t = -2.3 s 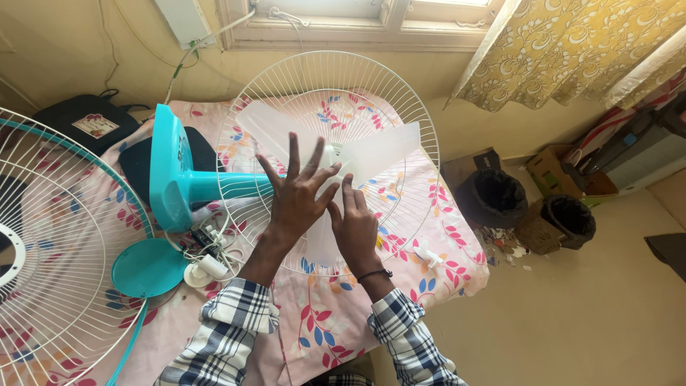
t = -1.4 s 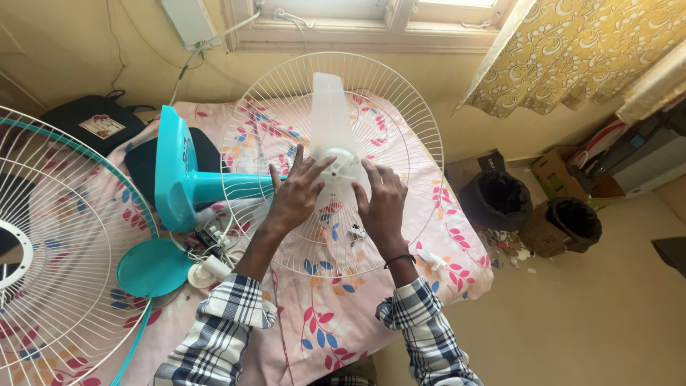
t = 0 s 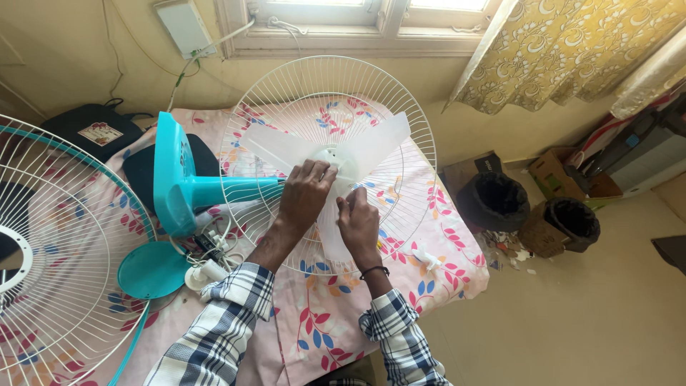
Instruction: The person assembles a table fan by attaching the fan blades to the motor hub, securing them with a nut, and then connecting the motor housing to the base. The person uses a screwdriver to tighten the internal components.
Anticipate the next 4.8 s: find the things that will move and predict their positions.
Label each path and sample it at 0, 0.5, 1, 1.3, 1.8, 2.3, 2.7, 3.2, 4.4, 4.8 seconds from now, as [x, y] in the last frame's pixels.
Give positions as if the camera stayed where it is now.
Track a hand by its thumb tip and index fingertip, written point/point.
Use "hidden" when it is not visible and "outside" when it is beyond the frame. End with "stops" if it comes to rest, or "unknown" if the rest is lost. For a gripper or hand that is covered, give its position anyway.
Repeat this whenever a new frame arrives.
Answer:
translucent white three-blade fan rotor: [336, 169] [333, 169] [335, 170] [337, 168] [332, 167] [332, 165] [332, 155] [332, 150] [328, 151] [326, 150]
left hand: [328, 182]/[333, 167] [329, 182]/[333, 166] [331, 179]/[334, 166] [331, 178]/[333, 166] [328, 179]/[332, 165] [328, 176]/[331, 161] [327, 162]/[331, 149] [322, 157]/[329, 142] [327, 155]/[325, 144] [326, 163]/[322, 148]
right hand: [339, 197]/[347, 203] [354, 189]/[361, 195] [355, 177]/[372, 175] [349, 188]/[365, 195] [329, 199]/[332, 213] [349, 165]/[363, 142] [340, 161]/[353, 135] [338, 158]/[354, 136] [335, 182]/[355, 164] [335, 200]/[353, 171]

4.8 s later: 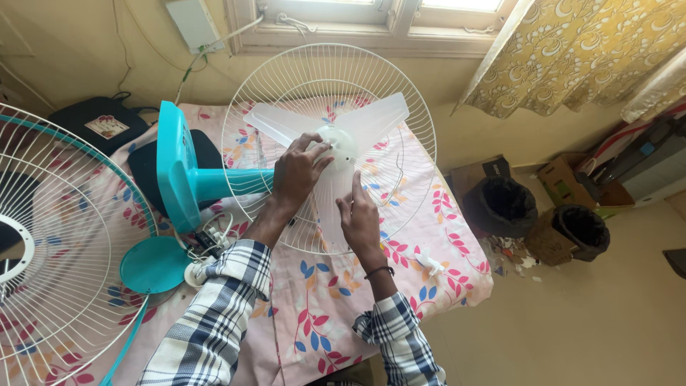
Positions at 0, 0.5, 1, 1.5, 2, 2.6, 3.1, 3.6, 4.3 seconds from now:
round white blade cap nut: [194, 273] [194, 273] [194, 273] [194, 273] [194, 273] [192, 274] [185, 277] [236, 240] [338, 161]
left hand: [331, 161]/[328, 145] [330, 157]/[326, 138] [330, 166]/[324, 141] [330, 173]/[321, 149] [299, 179]/[302, 154] [200, 278]/[188, 258] [192, 281]/[169, 260] [242, 247]/[226, 230] [337, 171]/[331, 147]
right hand: [339, 199]/[358, 170] [380, 241]/[379, 234] [370, 240]/[373, 232] [333, 165]/[343, 129] [329, 164]/[339, 133] [328, 162]/[347, 135] [329, 166]/[349, 139] [329, 168]/[350, 142] [335, 177]/[348, 146]

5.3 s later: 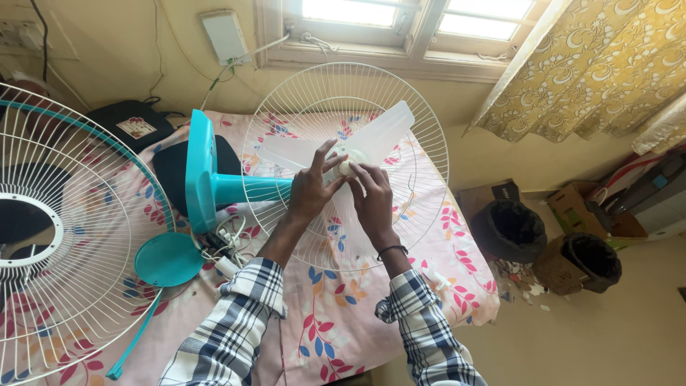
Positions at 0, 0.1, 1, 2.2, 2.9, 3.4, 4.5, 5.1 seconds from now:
left hand: [348, 178]/[333, 140] [347, 179]/[330, 137] [343, 197]/[326, 143] [350, 194]/[330, 149] stops

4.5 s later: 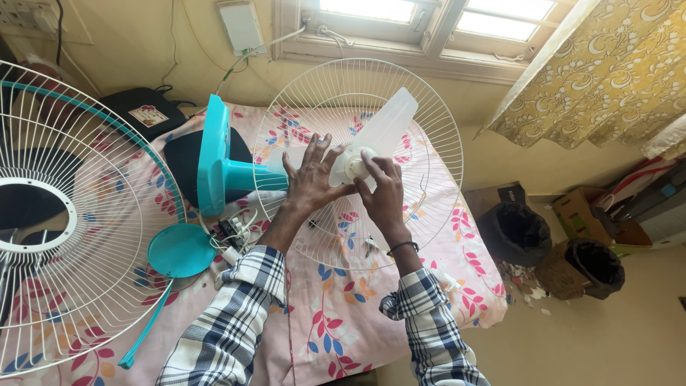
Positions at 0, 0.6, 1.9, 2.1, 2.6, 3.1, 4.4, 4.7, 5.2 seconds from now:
left hand: [360, 194]/[344, 148] [360, 194]/[344, 148] [360, 195]/[341, 148] [359, 192]/[341, 148] [359, 194]/[340, 147] [357, 194]/[340, 148] [355, 198]/[338, 149] [353, 174]/[348, 158] [365, 178]/[355, 166]
right hand: [357, 182]/[362, 152] [372, 176]/[366, 163] [367, 173]/[373, 152] [346, 171]/[362, 154] [357, 178]/[348, 152] [360, 167]/[367, 155] [379, 178]/[380, 187] stops

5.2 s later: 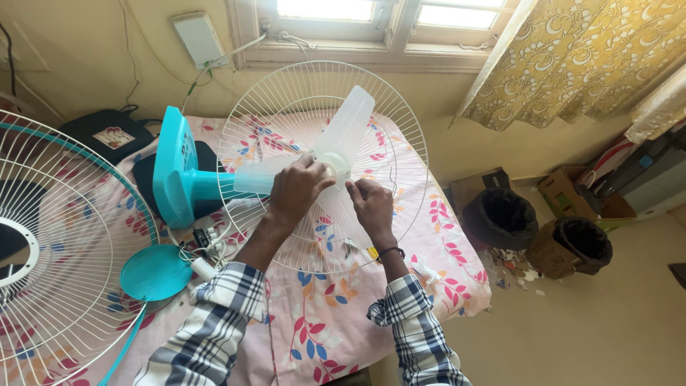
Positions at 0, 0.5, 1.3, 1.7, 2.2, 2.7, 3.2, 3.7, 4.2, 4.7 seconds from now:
left hand: [333, 183]/[323, 171] [321, 182]/[320, 163] [329, 184]/[312, 175] [322, 183]/[330, 168] [328, 188]/[315, 173] [323, 185]/[332, 171] [322, 187]/[318, 166] [320, 183]/[330, 169] [336, 185]/[324, 170] [329, 182]/[323, 166]

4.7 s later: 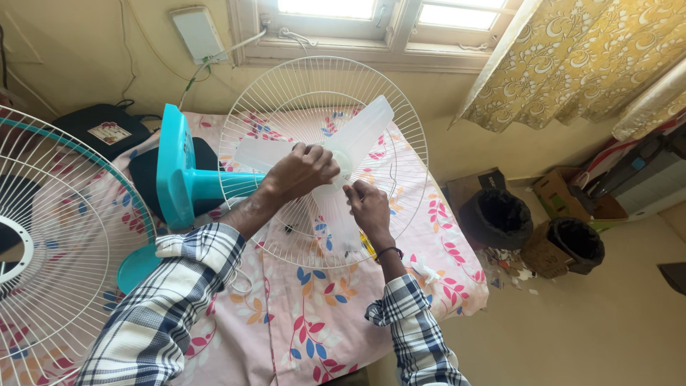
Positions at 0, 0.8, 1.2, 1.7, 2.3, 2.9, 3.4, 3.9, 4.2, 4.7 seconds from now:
left hand: [329, 178]/[323, 162] [331, 186]/[328, 160] [338, 176]/[320, 164] [344, 174]/[315, 181] [328, 175]/[328, 164] [343, 164]/[319, 165] [347, 173]/[318, 162] [339, 171]/[323, 157] [343, 160]/[322, 175] [332, 179]/[321, 152]
right hand: [344, 186]/[348, 196] [345, 185]/[350, 197] [345, 185]/[349, 197] [345, 187]/[349, 199] [347, 188]/[350, 199] [349, 200]/[352, 207] stops

